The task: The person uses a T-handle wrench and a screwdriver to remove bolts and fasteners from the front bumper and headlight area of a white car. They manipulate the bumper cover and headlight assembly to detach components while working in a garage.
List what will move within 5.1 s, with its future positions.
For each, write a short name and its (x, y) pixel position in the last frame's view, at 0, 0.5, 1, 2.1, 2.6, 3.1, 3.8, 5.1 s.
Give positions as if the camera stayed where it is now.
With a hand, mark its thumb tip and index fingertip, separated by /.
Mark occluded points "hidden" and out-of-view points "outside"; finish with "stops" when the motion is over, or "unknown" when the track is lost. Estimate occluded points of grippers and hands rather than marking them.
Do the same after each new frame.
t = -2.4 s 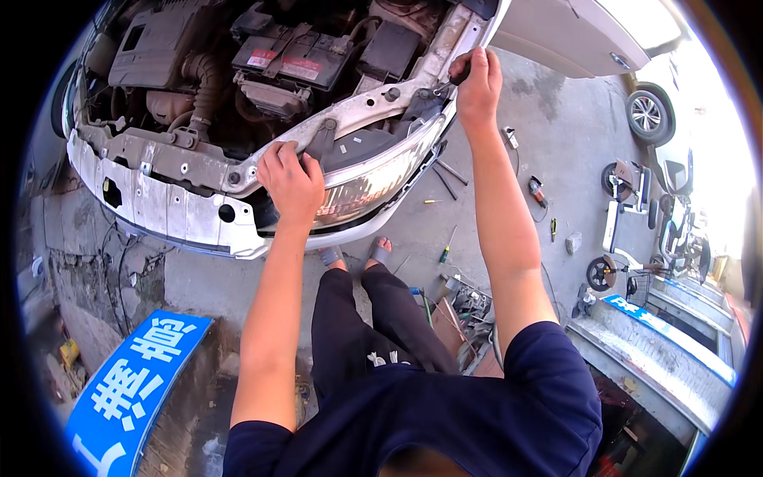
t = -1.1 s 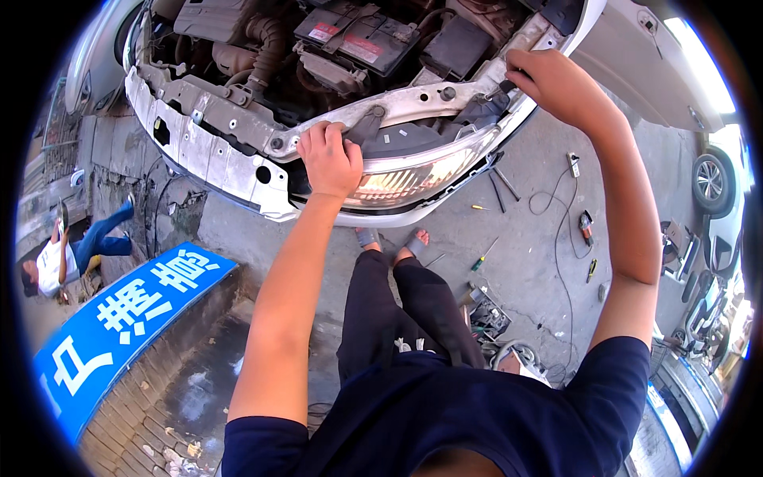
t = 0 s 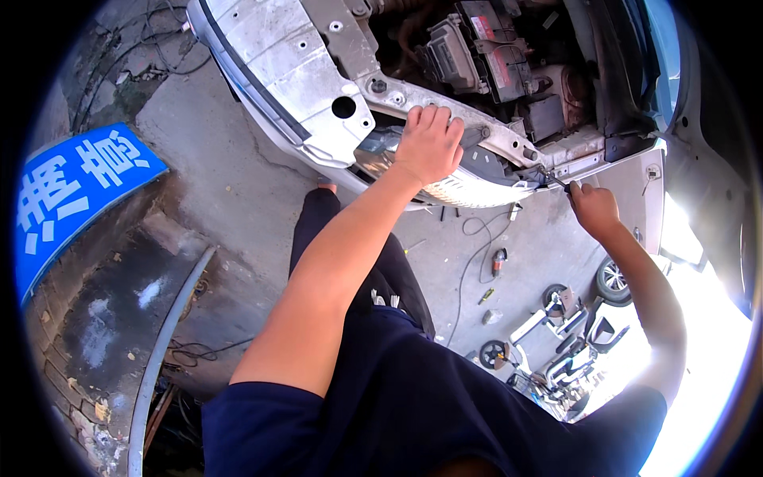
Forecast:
black-handled socket screwdriver: (566, 187) (571, 188) (582, 176) (564, 173) (566, 174) (563, 180) (565, 178) (579, 192)
left hand: (454, 144)/(456, 126) (460, 144)/(461, 125) (465, 135)/(463, 116) (449, 130)/(447, 106) (449, 133)/(448, 106) (451, 134)/(452, 107) (451, 133)/(452, 108) (428, 132)/(430, 108)
right hand: (569, 184)/(571, 188) (572, 193)/(570, 199) (580, 179)/(582, 183) (567, 176)/(568, 183) (577, 183)/(575, 177) (569, 190)/(571, 181) (569, 190)/(569, 194) (590, 175)/(571, 175)

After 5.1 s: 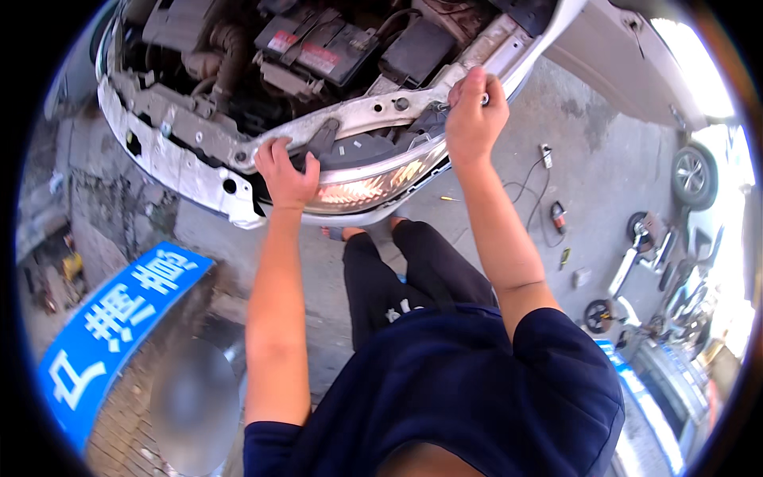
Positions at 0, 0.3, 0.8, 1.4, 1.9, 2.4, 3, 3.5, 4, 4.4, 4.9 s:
black-handled socket screwdriver: (480, 100) (415, 80) hidden hidden hidden hidden hidden hidden hidden hidden hidden
left hand: (307, 156)/(288, 139) (377, 107)/(356, 60) (493, 76)/(496, 41) (503, 76)/(492, 38) (500, 91)/(477, 47) (506, 83)/(487, 39) (493, 84)/(477, 43) (495, 84)/(476, 43) (463, 66)/(461, 43) (453, 72)/(463, 49) (466, 93)/(479, 60)
right hand: (470, 68)/(454, 88) (402, 89)/(409, 85) (386, 88)/(384, 67) (385, 83)/(395, 75) (366, 100)/(376, 90) (381, 98)/(389, 82) (380, 102)/(391, 84) (376, 109)/(389, 93) (378, 115)/(389, 95) (388, 136)/(368, 119) (361, 110)/(361, 94)

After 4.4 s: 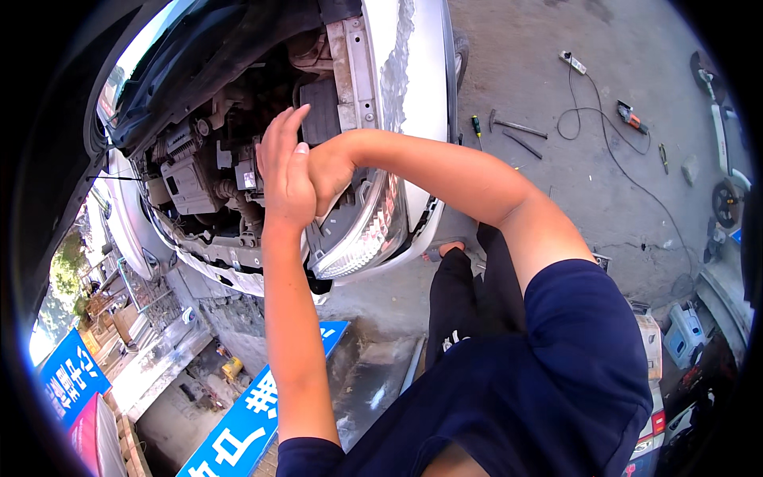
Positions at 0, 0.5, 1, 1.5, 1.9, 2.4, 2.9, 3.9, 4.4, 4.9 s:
black-handled socket screwdriver: hidden hidden hidden hidden (370, 150) (387, 115) (392, 118) (388, 112) (401, 109) (364, 105)
left hand: (300, 153)/(304, 116) (319, 159)/(315, 114) (317, 151)/(297, 113) (355, 200)/(345, 182) (328, 289)/(310, 279) (342, 348)/(335, 342) (400, 351)/(400, 351) (454, 363)/(461, 368) (457, 361)/(468, 365) (446, 361)/(455, 364)
right hand: (320, 220)/(308, 213) (302, 209)/(296, 197) (304, 200)/(303, 184) (305, 161)/(339, 152) (361, 143)/(377, 155) (385, 124)/(405, 111) (392, 126)/(401, 111) (391, 111)/(388, 97) (397, 115)/(395, 102) (341, 97)/(359, 83)

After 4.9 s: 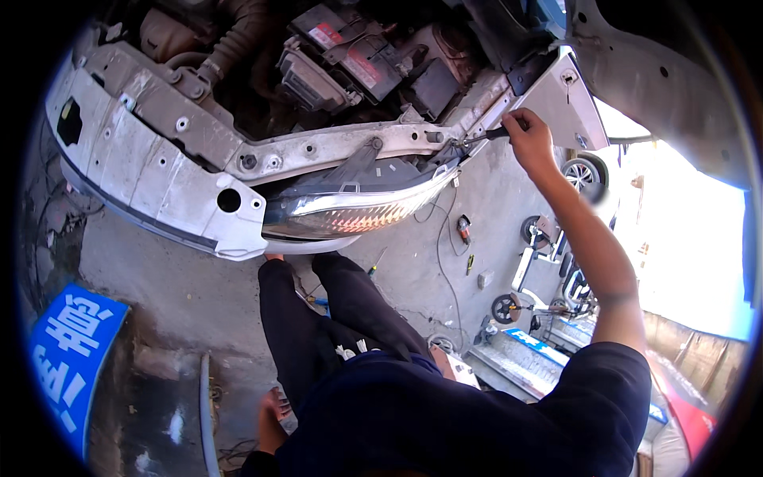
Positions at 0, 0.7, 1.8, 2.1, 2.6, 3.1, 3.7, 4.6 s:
black-handled socket screwdriver: (494, 134) (494, 150) hidden hidden hidden (518, 216) (504, 220) (421, 142)
left hand: (275, 385)/(281, 389) (426, 175)/(427, 152) (443, 148)/(435, 134) (440, 145)/(433, 129) (436, 142)/(436, 127) (472, 41)/(467, 31) (407, 81)/(403, 69) (286, 237)/(287, 229)
right hand: (499, 120)/(502, 123) (517, 134)/(491, 143) (460, 137)/(462, 138) (442, 155)/(441, 146) (482, 161)/(483, 144) (530, 219)/(529, 220) (513, 216)/(505, 210) (437, 132)/(417, 136)

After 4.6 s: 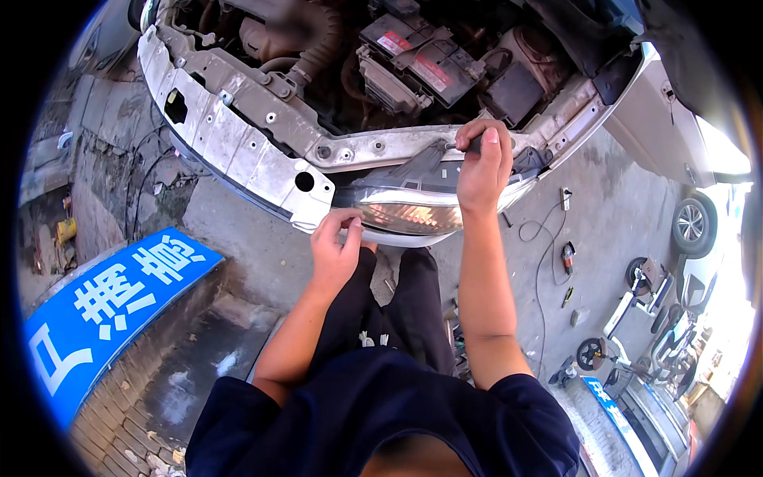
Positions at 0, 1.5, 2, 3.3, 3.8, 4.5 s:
black-handled socket screwdriver: (473, 144) hidden (470, 153) (492, 143) hidden hidden
left hand: (354, 222)/(356, 215) (498, 79)/(493, 67) (457, 138)/(478, 144) (481, 138)/(492, 133) (451, 130)/(468, 126) (445, 128)/(455, 122)
right hand: (489, 134)/(470, 138) (442, 148)/(458, 132) (456, 176)/(466, 154) (491, 153)/(498, 133) (456, 144)/(476, 139) (448, 149)/(458, 136)

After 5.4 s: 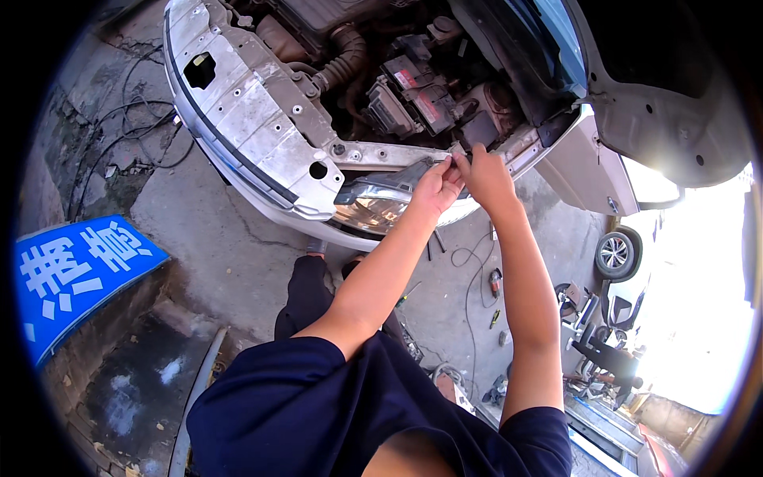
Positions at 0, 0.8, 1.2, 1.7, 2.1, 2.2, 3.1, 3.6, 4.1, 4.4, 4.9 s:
black-handled socket screwdriver: (460, 159) (450, 155) (440, 139) (433, 128) (438, 135) (441, 138) (462, 129) stops
left hand: (443, 154)/(452, 157) (343, 167)/(356, 166) (252, 378)/(257, 383) (245, 383)/(247, 381) (176, 363)/(196, 329) (191, 400)/(230, 352) outside/(504, 449) outside/(519, 427) outside/(541, 402) outside/(551, 400) (413, 371)/(469, 329)
right hand: (462, 165)/(470, 160) (452, 157)/(460, 152) (442, 138)/(445, 141) (434, 134)/(431, 128) (437, 135)/(441, 127) (442, 135)/(446, 129) (454, 131)/(461, 127) stops

